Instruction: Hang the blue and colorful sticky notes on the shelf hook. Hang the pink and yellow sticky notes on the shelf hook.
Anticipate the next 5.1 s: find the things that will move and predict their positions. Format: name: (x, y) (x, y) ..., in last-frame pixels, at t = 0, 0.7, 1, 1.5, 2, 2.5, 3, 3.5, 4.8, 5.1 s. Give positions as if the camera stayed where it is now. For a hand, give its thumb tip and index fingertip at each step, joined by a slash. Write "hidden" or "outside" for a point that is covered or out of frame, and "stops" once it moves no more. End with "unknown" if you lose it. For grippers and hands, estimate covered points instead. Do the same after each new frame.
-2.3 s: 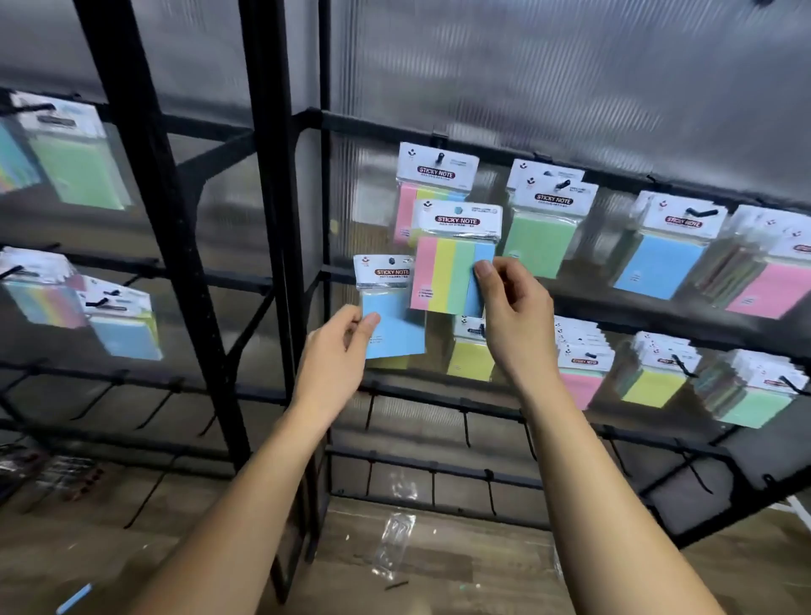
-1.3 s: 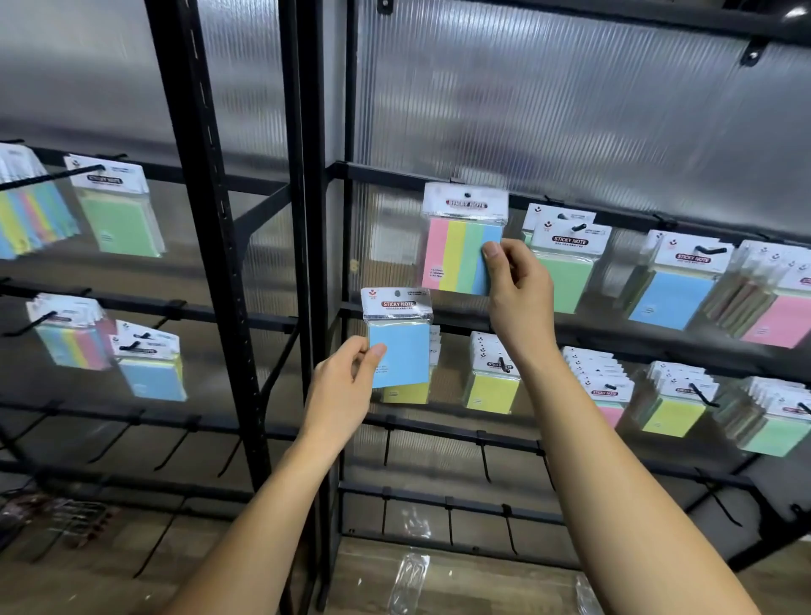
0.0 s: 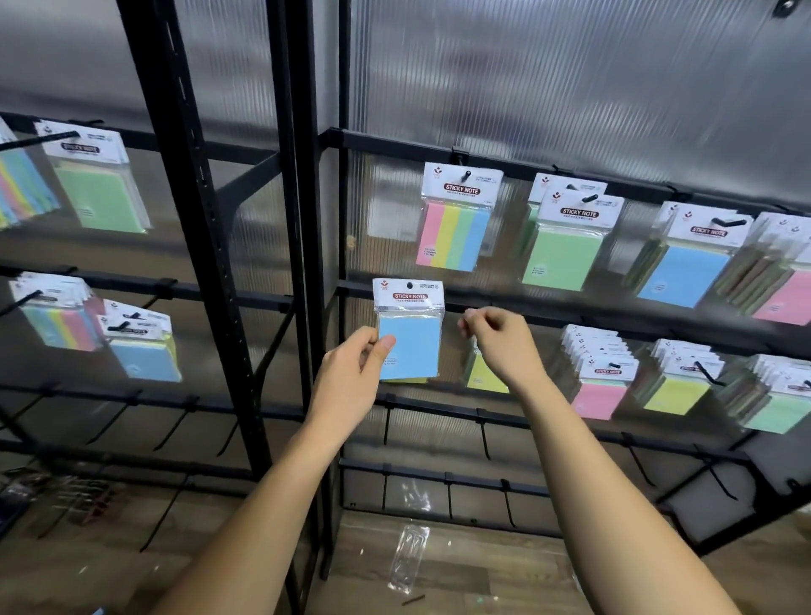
blue sticky note pack: (408, 331) (609, 343) (665, 334) (717, 304) (722, 271) (702, 270) (697, 262) stops
pink sticky note pack: (601, 388) (601, 388) (601, 388) (601, 388) (601, 388) (601, 388) (601, 388) (601, 388) (650, 415) (698, 406)
yellow sticky note pack: (681, 385) (681, 385) (681, 385) (681, 385) (681, 385) (681, 385) (681, 385) (681, 385) (759, 429) outside
left hand: (388, 337)/(382, 363) (585, 345)/(570, 366) (637, 336)/(620, 357) (638, 335)/(632, 354) (640, 342)/(631, 359) (637, 344)/(625, 360) (613, 372)/(601, 384) (600, 401)/(568, 395) (623, 415)/(618, 442) (668, 406)/(668, 431)
right hand: (472, 310)/(463, 334) (651, 356)/(634, 368) (690, 341)/(674, 357) (749, 307)/(730, 329) (758, 273)/(733, 296) (733, 272)/(712, 293) (677, 351)/(668, 376) (693, 404)/(706, 410) (766, 431)/(758, 458) outside

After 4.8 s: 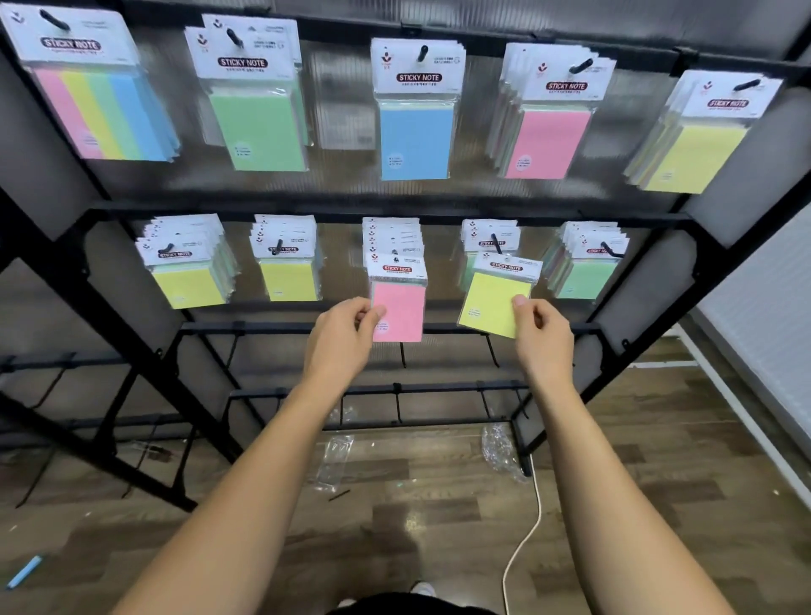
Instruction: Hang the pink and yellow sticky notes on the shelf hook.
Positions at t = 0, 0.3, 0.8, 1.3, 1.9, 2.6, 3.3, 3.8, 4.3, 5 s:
pink sticky note pack: (397, 299) (427, 282) (564, 223) (619, 200) (618, 196) (621, 199) (611, 209) (564, 210) (568, 142) (558, 130)
yellow sticky note pack: (497, 297) (526, 281) (674, 211) (740, 145) (717, 146) (711, 143) (678, 143) (689, 143) stops
left hand: (378, 304)/(368, 331) (407, 287)/(399, 313) (540, 231)/(537, 247) (600, 208)/(593, 215) (600, 205)/(594, 211) (602, 208)/(595, 215) (593, 219)/(587, 224) (549, 221)/(541, 236) (486, 223)/(486, 240) (484, 224)/(481, 239)
right hand: (520, 297)/(516, 325) (557, 289)/(545, 311) (714, 218)/(681, 238) (788, 149)/(753, 171) (757, 151)/(745, 174) (769, 140)/(742, 187) (697, 184)/(677, 217) (600, 204)/(584, 226) (613, 132)/(589, 163) (590, 122)/(583, 164)

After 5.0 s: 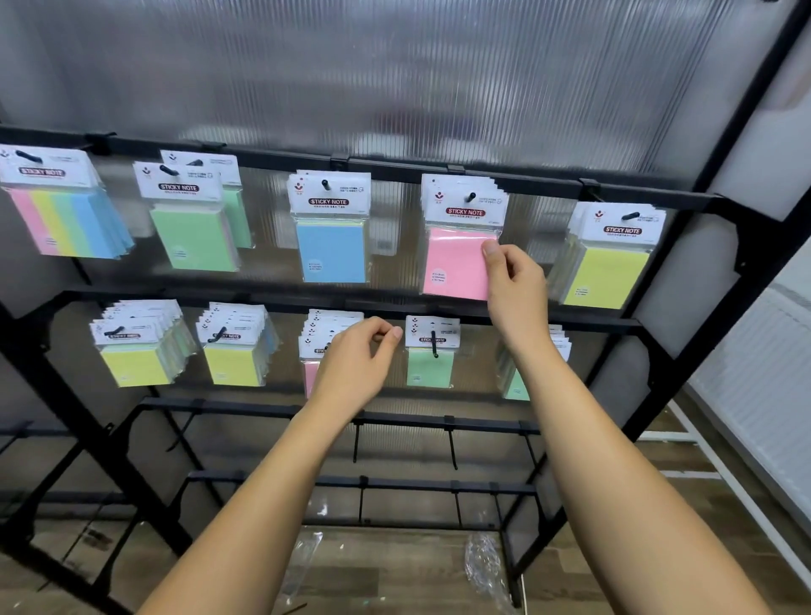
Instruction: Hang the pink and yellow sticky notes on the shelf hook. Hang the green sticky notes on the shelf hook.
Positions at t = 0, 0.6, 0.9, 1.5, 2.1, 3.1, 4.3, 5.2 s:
green sticky note pack: (520, 380) (520, 380) (554, 379) (556, 375) (570, 404) (123, 365) (78, 223) (176, 225)
green sticky note pack: (431, 356) (431, 356) (431, 356) (444, 363) (444, 396) (145, 361) (88, 329) (133, 333)
left hand: (395, 326)/(396, 340) (421, 369)/(417, 378) (429, 366)/(403, 362) (436, 368)/(419, 375) (423, 394)/(411, 426) (148, 358)/(128, 397) (76, 327)/(79, 317) (110, 331)/(109, 323)
right hand: (488, 241)/(486, 277) (498, 365)/(493, 388) (535, 372)/(550, 387) (534, 378)/(551, 402) (562, 396)/(575, 432) (274, 350)/(287, 390) (158, 218)/(169, 261) (192, 224)/(209, 265)

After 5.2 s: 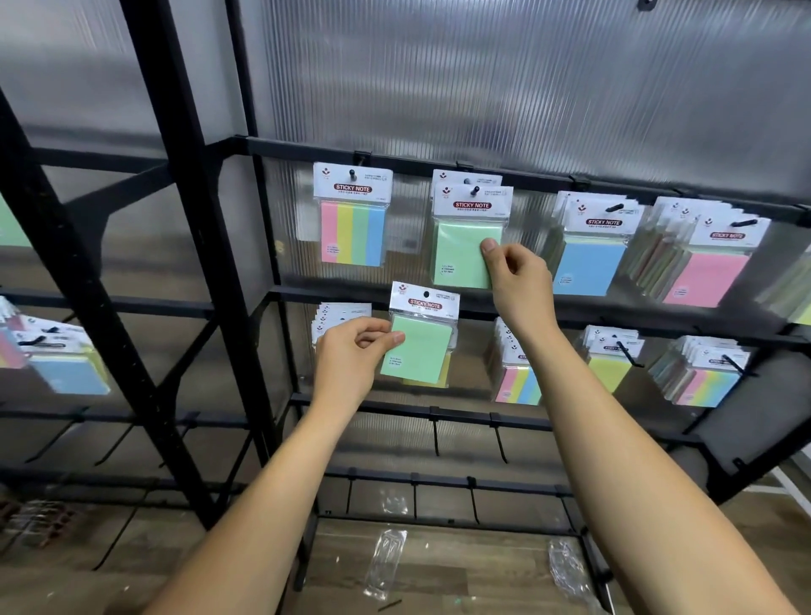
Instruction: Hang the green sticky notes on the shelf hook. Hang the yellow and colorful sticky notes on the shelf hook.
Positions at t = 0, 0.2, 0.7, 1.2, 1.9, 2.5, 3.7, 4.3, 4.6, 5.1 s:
green sticky note pack: (418, 336) (414, 338) (431, 323) (474, 238) (467, 238) stops
yellow sticky note pack: (442, 370) (442, 370) (442, 370) (442, 370) (442, 370) (442, 370) (435, 373) (426, 377) (384, 363) (330, 337)
multicolor striped sticky note pack: (518, 378) (518, 378) (518, 378) (518, 378) (518, 378) (518, 378) (518, 381) (514, 374) (448, 329) (351, 230)
left hand: (400, 334)/(390, 326) (394, 335)/(386, 330) (401, 326)/(399, 329) (402, 332)/(404, 340) (402, 334)/(403, 339) (427, 372)/(416, 369) (429, 380)/(415, 398) (413, 379)/(400, 406) (368, 367)/(355, 395) (311, 344)/(305, 372)
right hand: (487, 239)/(499, 277) (470, 277)/(470, 312) (452, 330)/(458, 356) (501, 250)/(502, 285) (487, 255)/(489, 290) (492, 381)/(514, 407) (524, 390)/(539, 404) (527, 385)/(538, 418) (467, 335)/(480, 369) (377, 232)/(392, 267)

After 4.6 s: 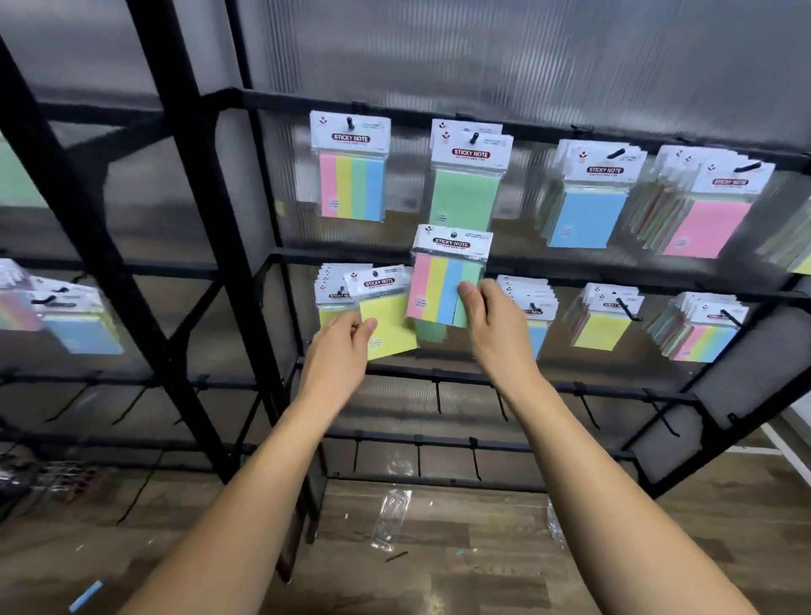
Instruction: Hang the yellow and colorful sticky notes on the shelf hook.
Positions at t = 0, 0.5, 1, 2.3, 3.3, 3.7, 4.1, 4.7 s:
yellow sticky note pack: (384, 314) (320, 287) (313, 282) (645, 321) outside outside outside outside
multicolor striped sticky note pack: (446, 278) (326, 171) (326, 162) (385, 174) stops
left hand: (368, 318)/(356, 344) (312, 295)/(307, 322) (308, 289)/(305, 311) (617, 323)/(603, 340) (791, 322)/(772, 330) (784, 317)/(769, 324) (777, 316)/(765, 322) (728, 347)/(719, 354)
right hand: (464, 284)/(477, 315) (373, 178)/(389, 213) (367, 170)/(380, 203) (653, 339)/(645, 345) outside outside outside (759, 338)/(755, 357)

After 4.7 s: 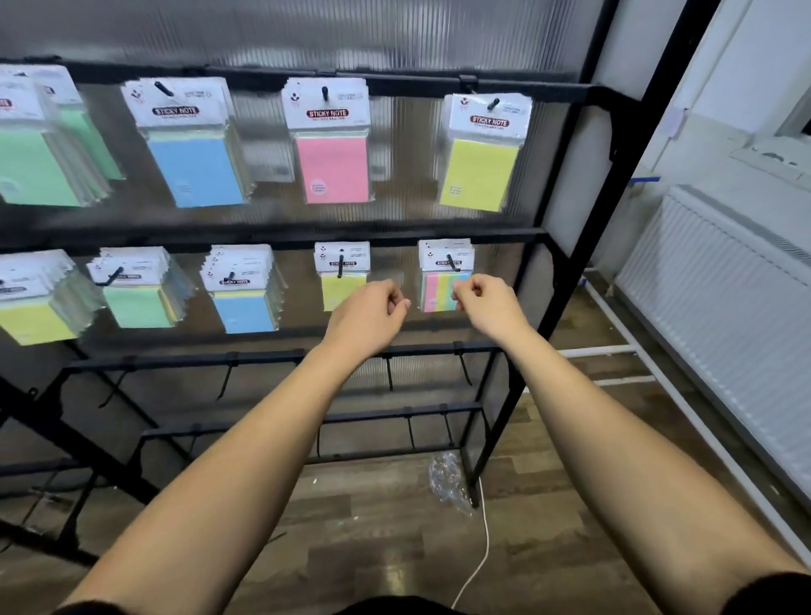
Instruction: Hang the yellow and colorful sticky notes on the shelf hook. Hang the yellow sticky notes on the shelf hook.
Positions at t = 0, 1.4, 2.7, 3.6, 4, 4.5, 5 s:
yellow sticky note pack: (342, 280) (353, 288) (181, 319) outside outside outside outside
multicolor striped sticky note pack: (444, 281) (437, 288) (267, 307) outside outside outside outside
left hand: (404, 298)/(400, 306) (350, 302)/(331, 299) (157, 330)/(154, 365) outside outside outside outside
right hand: (457, 283)/(455, 303) (443, 293)/(457, 308) (283, 307)/(305, 341) outside outside outside (67, 284)/(54, 304)

